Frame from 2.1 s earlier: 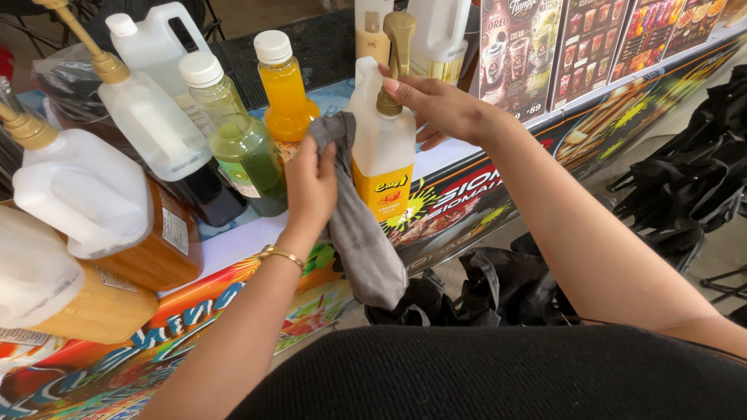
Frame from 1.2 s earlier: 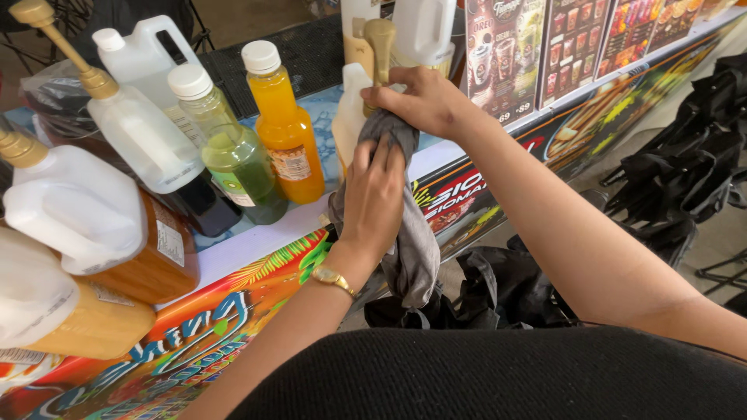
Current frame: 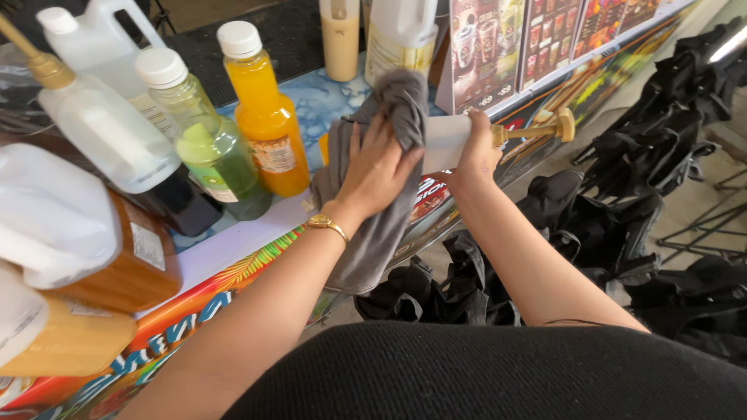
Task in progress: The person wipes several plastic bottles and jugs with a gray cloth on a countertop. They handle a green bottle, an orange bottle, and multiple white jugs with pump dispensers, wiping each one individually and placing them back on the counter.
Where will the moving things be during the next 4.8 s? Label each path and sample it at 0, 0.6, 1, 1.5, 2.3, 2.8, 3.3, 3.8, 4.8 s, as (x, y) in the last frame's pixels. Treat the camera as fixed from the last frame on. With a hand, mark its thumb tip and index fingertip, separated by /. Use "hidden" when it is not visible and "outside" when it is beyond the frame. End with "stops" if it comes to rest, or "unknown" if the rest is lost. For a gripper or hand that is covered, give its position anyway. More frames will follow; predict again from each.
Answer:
gray cloth: (376, 192) (367, 165) (409, 212) (384, 214) (387, 217) (373, 259) (331, 310) (291, 342) (274, 311)
pump jug with bright yellow label: (414, 146) (418, 150) (426, 167) (438, 162) (436, 174) (419, 178) (376, 220) (244, 231) (178, 210)
left hand: (414, 148)/(404, 113) (409, 167)/(404, 132) (428, 135)/(425, 132) (383, 160)/(360, 144) (374, 140)/(372, 159) (333, 217)/(343, 221) (305, 254)/(297, 281) (296, 289)/(289, 289) (259, 240)/(252, 245)
right hand: (474, 110)/(474, 129) (474, 122)/(479, 140) (467, 155)/(469, 144) (454, 170)/(453, 157) (454, 200)/(452, 164) (447, 174)/(448, 124) (384, 210)/(381, 141) (249, 212)/(242, 142) (232, 239)/(265, 163)

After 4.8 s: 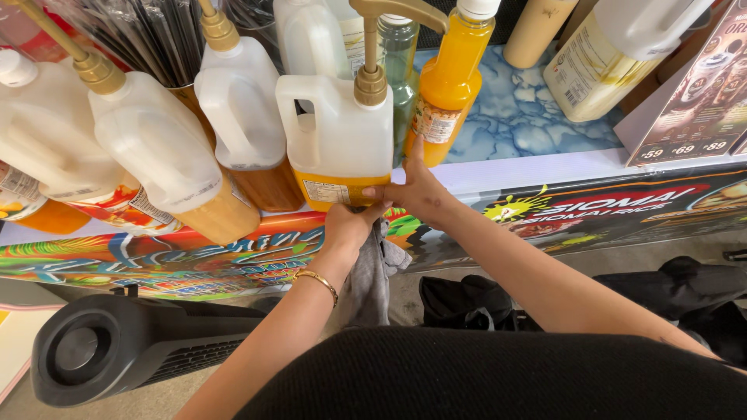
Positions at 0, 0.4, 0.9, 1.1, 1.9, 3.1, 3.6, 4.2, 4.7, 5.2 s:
gray cloth: (371, 271) (382, 260) (432, 279) (501, 275) (642, 221) (568, 130) (545, 146) (620, 167) (606, 199) (581, 167)
pump jug with bright yellow label: (340, 146) (339, 148) (355, 131) stops
pump jug with pale cream label: (613, 56) (613, 56) (613, 56) (613, 56) (613, 56) (630, 41) (609, 73) (636, 162) (652, 167) (633, 169)
left hand: (387, 201)/(374, 202) (390, 197)/(374, 202) (469, 225)/(466, 210) (536, 209)/(541, 208) (599, 260)/(575, 217) (602, 30)/(582, 31) (551, 42)/(582, 60) (667, 78)/(673, 84) (683, 114)/(657, 105) (661, 97)/(682, 56)
right hand: (371, 192)/(423, 130) (377, 183)/(406, 126) (472, 233)/(469, 209) (523, 250)/(507, 217) outside (673, 10)/outside (674, 16)/(665, 33) outside/(696, 150) (729, 143)/(692, 160) (746, 138)/(693, 156)

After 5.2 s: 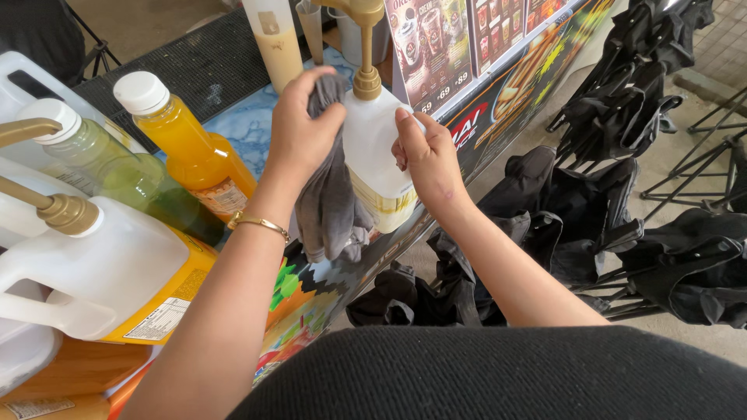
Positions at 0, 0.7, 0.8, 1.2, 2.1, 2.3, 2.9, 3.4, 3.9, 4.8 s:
gray cloth: (329, 187) (357, 208) (356, 203) (350, 190) (327, 171) (331, 178) (359, 208) (385, 223) (381, 240) (364, 239)
pump jug with pale cream label: (377, 157) (377, 151) (381, 152) (385, 156) (383, 156) (388, 162) (381, 152) (361, 137) (368, 141) (409, 152)
left hand: (339, 106)/(329, 71) (352, 115)/(328, 103) (350, 113)/(319, 90) (360, 99)/(348, 90) (368, 79)/(373, 72) (394, 82)/(401, 79) (324, 112)/(351, 108) (385, 142)/(377, 112) (426, 110)/(411, 117) (402, 164)/(397, 120)
right hand: (400, 111)/(390, 135) (389, 112)/(387, 137) (392, 113)/(385, 130) (394, 114)/(392, 140) (411, 115)/(414, 142) (414, 124)/(420, 152) (405, 113)/(400, 144) (418, 111)/(400, 155) (423, 129)/(403, 149) (458, 123)/(446, 152)

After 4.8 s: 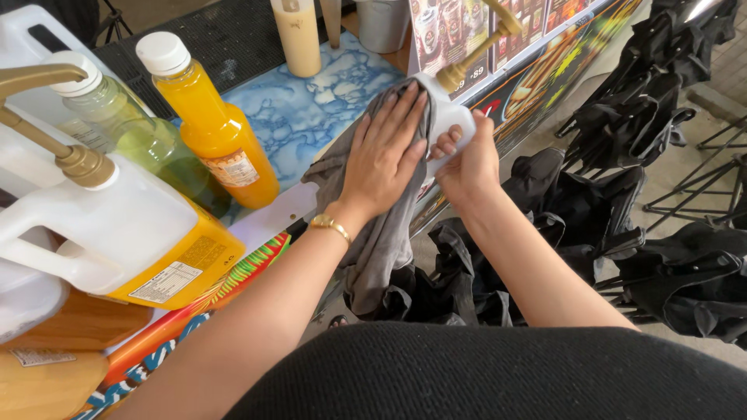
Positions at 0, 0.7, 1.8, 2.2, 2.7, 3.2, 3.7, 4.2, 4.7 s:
gray cloth: (376, 216) (343, 194) (349, 220) (328, 182) (342, 196) (322, 200) (364, 208) (354, 208) (345, 194)
pump jug with pale cream label: (426, 134) (399, 131) (388, 128) (368, 116) (392, 121) (392, 127) (387, 117) (389, 123) (371, 113)
left hand: (420, 143)/(419, 99) (400, 158)/(393, 125) (330, 144)/(323, 134) (408, 165)/(402, 129) (374, 172)/(387, 138) (369, 127)/(337, 75) (400, 183)/(398, 130) (371, 174)/(349, 140) (385, 156)/(372, 118)
right hand: (478, 108)/(463, 137) (483, 100)/(470, 138) (449, 84)/(431, 100) (422, 70)/(413, 99) (439, 86)/(429, 113) (442, 85)/(425, 111) (439, 84)/(418, 106) (438, 95)/(420, 118) (410, 94)/(403, 124)

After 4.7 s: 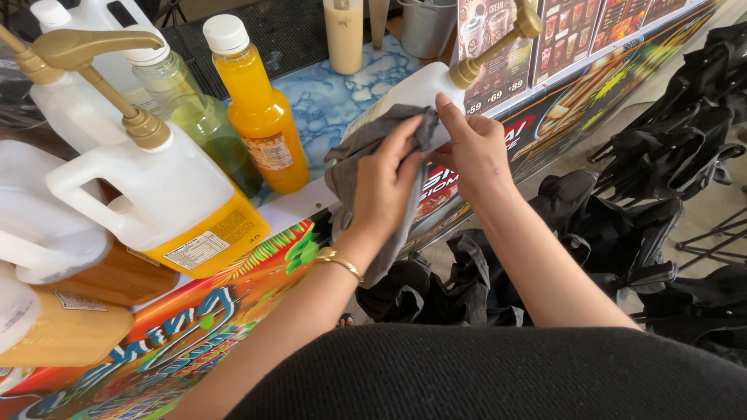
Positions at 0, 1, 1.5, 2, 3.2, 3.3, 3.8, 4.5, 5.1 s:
gray cloth: (373, 187) (372, 221) (361, 170) (368, 164) (365, 167) (364, 172) (367, 154) (355, 194) (358, 207)
pump jug with pale cream label: (406, 114) (413, 159) (414, 138) (406, 136) (401, 137) (402, 136) (407, 132) (377, 120) (368, 118)
left hand: (416, 155)/(408, 117) (347, 73)/(374, 108) (296, 38)/(337, 55) (397, 44)/(415, 54) (396, 68)/(409, 48) (401, 62)/(413, 42) (373, 37)/(379, 24) (360, 121)/(372, 103) (365, 139)/(383, 120)
right hand: (446, 99)/(436, 128) (421, 152)/(420, 105) (406, 126)/(438, 96) (383, 123)/(429, 79) (385, 142)/(422, 97) (384, 145)/(422, 98) (387, 131)/(427, 89) (355, 124)/(407, 94) (357, 130)/(408, 98)

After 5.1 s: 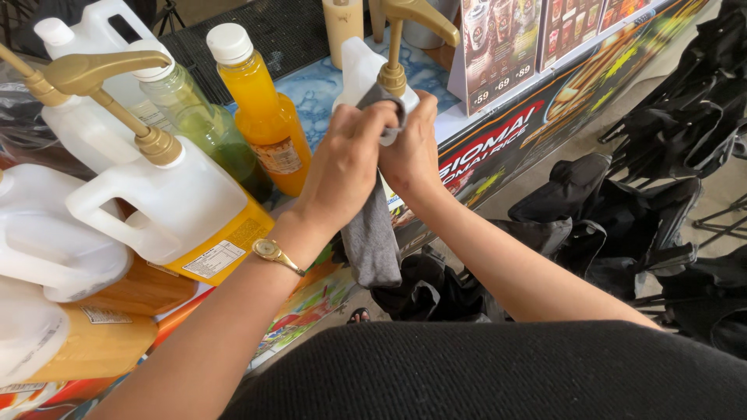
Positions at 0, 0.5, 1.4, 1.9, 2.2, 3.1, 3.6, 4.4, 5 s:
gray cloth: (371, 210) (374, 205) (363, 205) (341, 232) (314, 238) (365, 209) (343, 219) (352, 205) (343, 208)
pump jug with pale cream label: (376, 117) (386, 117) (384, 130) (379, 137) (375, 138) (376, 144) stops
left hand: (375, 141)/(393, 121) (354, 141)/(365, 122) (340, 125)/(333, 115) (311, 174)/(322, 164) (261, 123)/(249, 122) (365, 122)/(351, 109) (351, 106)/(350, 109) (353, 111)/(347, 102) (349, 93)/(345, 91)
right hand: (365, 129)/(416, 94) (368, 142)/(417, 98) (371, 163)/(408, 95) (381, 155)/(389, 44) (377, 158)/(365, 54) (365, 130)/(382, 56) (358, 150)/(382, 51) (360, 149)/(377, 49) (374, 158)/(364, 61)

